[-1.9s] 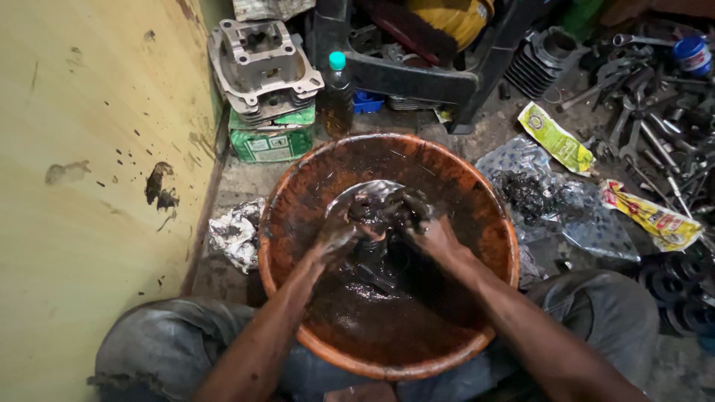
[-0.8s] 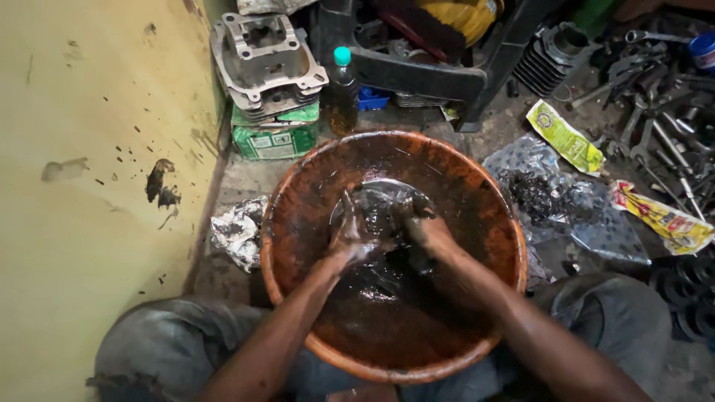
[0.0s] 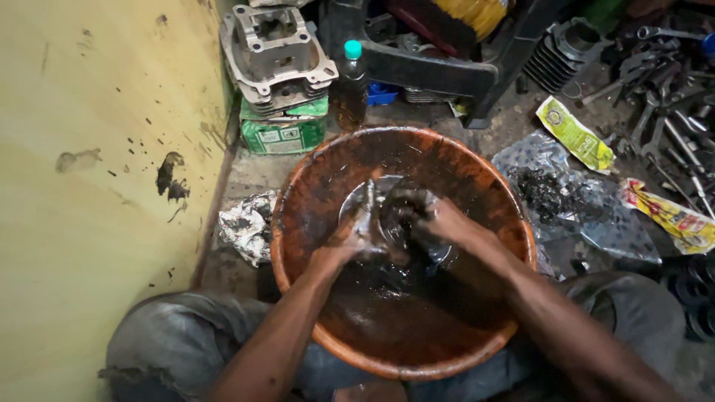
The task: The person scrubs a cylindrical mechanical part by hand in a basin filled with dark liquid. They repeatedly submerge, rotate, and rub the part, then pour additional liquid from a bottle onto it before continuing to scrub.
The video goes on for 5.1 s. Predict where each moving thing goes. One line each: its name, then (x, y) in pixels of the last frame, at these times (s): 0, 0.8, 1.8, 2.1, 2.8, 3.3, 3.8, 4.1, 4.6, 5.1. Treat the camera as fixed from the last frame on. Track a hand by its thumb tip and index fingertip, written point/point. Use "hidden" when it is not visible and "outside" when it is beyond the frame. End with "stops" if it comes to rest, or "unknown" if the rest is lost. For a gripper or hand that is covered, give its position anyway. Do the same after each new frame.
dark ribbed cylindrical mechanical part: (389, 224) (387, 221) (386, 231) (381, 228) (374, 211) (371, 214) (373, 212) (370, 215) (374, 218) (379, 216)
left hand: (398, 248)/(379, 173) (400, 249)/(379, 175) (386, 255)/(382, 186) (386, 253)/(377, 178) (384, 236)/(358, 181) (345, 205)/(366, 196) (350, 203)/(360, 195) (372, 220)/(368, 200) (377, 213)/(380, 213) (393, 237)/(362, 194)
right hand: (405, 217)/(389, 197) (407, 217)/(385, 198) (409, 219)/(385, 208) (408, 220)/(384, 208) (422, 207)/(425, 201) (388, 219)/(378, 196) (408, 216)/(395, 193) (391, 226)/(381, 199) (422, 214)/(426, 208) (403, 209)/(398, 213)

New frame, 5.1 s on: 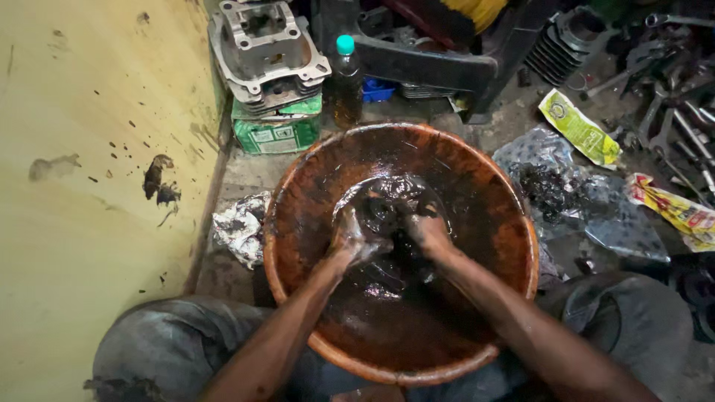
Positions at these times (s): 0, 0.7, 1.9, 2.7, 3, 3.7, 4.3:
dark ribbed cylindrical mechanical part: (379, 217) (383, 225) (379, 217) (365, 209) (379, 218) (380, 215) (380, 221)
left hand: (394, 238)/(361, 195) (363, 219)/(364, 213) (385, 233)/(368, 201) (370, 232)/(364, 217) (386, 225)/(371, 199) (385, 233)/(373, 207) (386, 236)/(375, 210)
right hand: (403, 209)/(399, 213) (395, 213)/(391, 193) (399, 215)/(383, 194) (422, 216)/(421, 203) (400, 232)/(390, 196) (410, 232)/(393, 198) (401, 229)/(386, 199)

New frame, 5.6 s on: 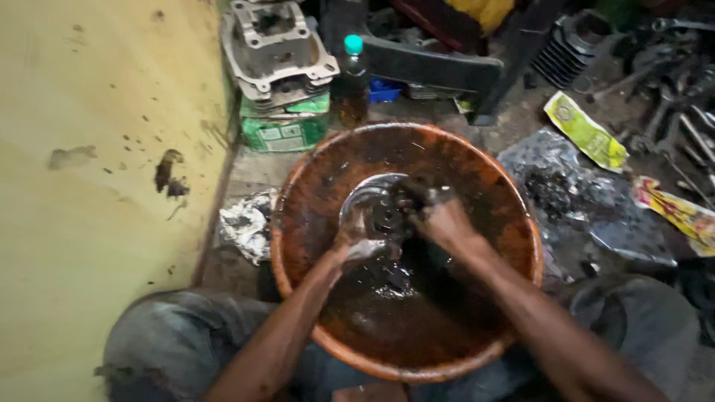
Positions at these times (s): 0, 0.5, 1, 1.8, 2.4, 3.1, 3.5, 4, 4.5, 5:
dark ribbed cylindrical mechanical part: (382, 218) (369, 209) (369, 214) (368, 209) (362, 207) (361, 201) (366, 207) (362, 204) (371, 212) (373, 210)
left hand: (391, 234)/(383, 212) (372, 189)/(383, 197) (377, 196)/(389, 199) (367, 189)/(381, 192) (367, 191)/(372, 198) (374, 190)/(378, 189) (371, 198)/(377, 195) (356, 182)/(370, 183) (359, 185)/(371, 187) (371, 189)/(388, 188)
right hand: (416, 212)/(405, 189) (423, 218)/(436, 217) (418, 230)/(413, 202) (403, 233)/(397, 203) (396, 235)/(383, 208) (421, 218)/(419, 216) (395, 215)/(396, 214) (379, 231)/(389, 223) (389, 223)/(391, 217) (392, 218)/(407, 186)

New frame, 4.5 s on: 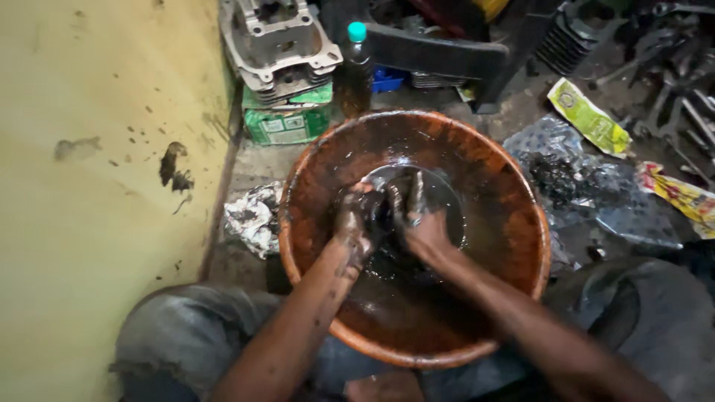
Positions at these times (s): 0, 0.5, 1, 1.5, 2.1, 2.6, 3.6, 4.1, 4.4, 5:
dark ribbed cylindrical mechanical part: (370, 209) (372, 207) (370, 188) (368, 202) (370, 200) (366, 195) (362, 204) (365, 191) stops
left hand: (358, 182)/(369, 184) (369, 186)/(387, 185) (355, 175)/(365, 179) (378, 187)/(392, 187) (379, 191)/(391, 186) (374, 193)/(379, 190) (365, 188)/(382, 187) (351, 178)/(360, 180) (371, 183)/(379, 180) (390, 192)/(393, 184)
right hand: (388, 220)/(390, 214) (391, 215)/(406, 182) (441, 221)/(443, 224) (402, 218)/(403, 201) (403, 205)/(403, 207) (426, 189)/(433, 195) (390, 232)/(395, 220) (428, 210)/(437, 213) (403, 224)/(403, 220) (407, 201)/(399, 198)

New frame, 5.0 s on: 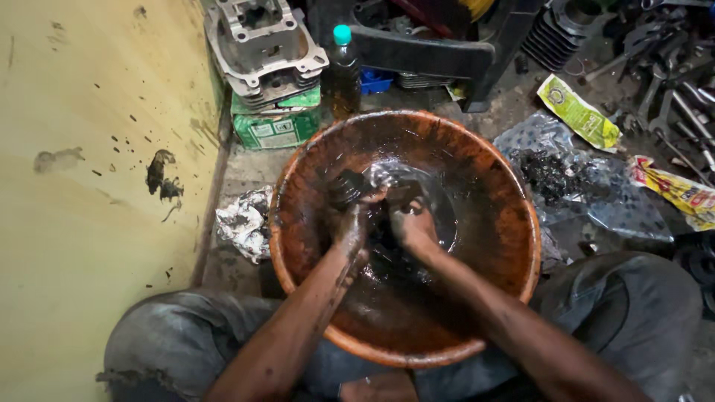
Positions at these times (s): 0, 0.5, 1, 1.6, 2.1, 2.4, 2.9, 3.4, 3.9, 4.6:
dark ribbed cylindrical mechanical part: (356, 197) (354, 196) (357, 196) (356, 203) (357, 202) (361, 198) (374, 215) (368, 225) (370, 220) (375, 211)
left hand: (381, 193)/(384, 185) (374, 194)/(376, 189) (345, 188)/(359, 185) (366, 181)/(381, 185) (366, 167)/(382, 177) (352, 168)/(378, 170) (366, 189)/(367, 200) (360, 198)/(383, 199) (359, 192)/(376, 196) (387, 217)/(383, 218)
right hand: (400, 201)/(392, 198) (397, 202)/(388, 212) (422, 215)/(430, 211) (391, 229)/(381, 200) (396, 233)/(392, 207) (419, 245)/(413, 234) (422, 225)/(420, 216) (397, 227)/(383, 210) (420, 222)/(407, 199) (410, 232)/(407, 196)

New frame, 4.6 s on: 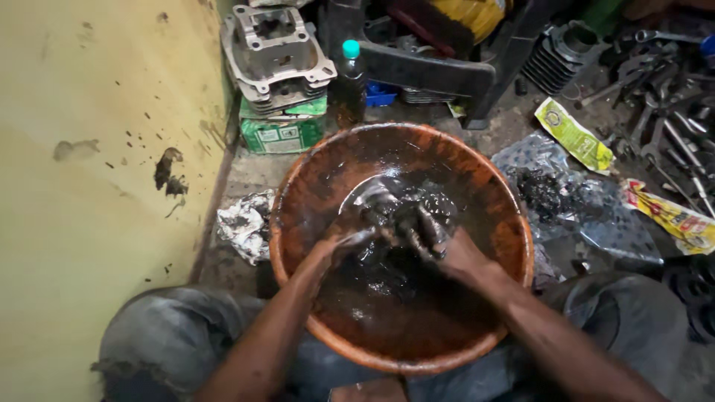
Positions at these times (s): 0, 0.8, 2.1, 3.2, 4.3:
left hand: (390, 223)/(386, 225) (384, 237)/(364, 210) (379, 241)/(370, 222) (375, 232)/(350, 196) (377, 236)/(365, 208)
right hand: (413, 239)/(412, 203) (431, 221)/(440, 230) (401, 228)/(400, 228) (419, 235)/(425, 238) (412, 220)/(414, 210)

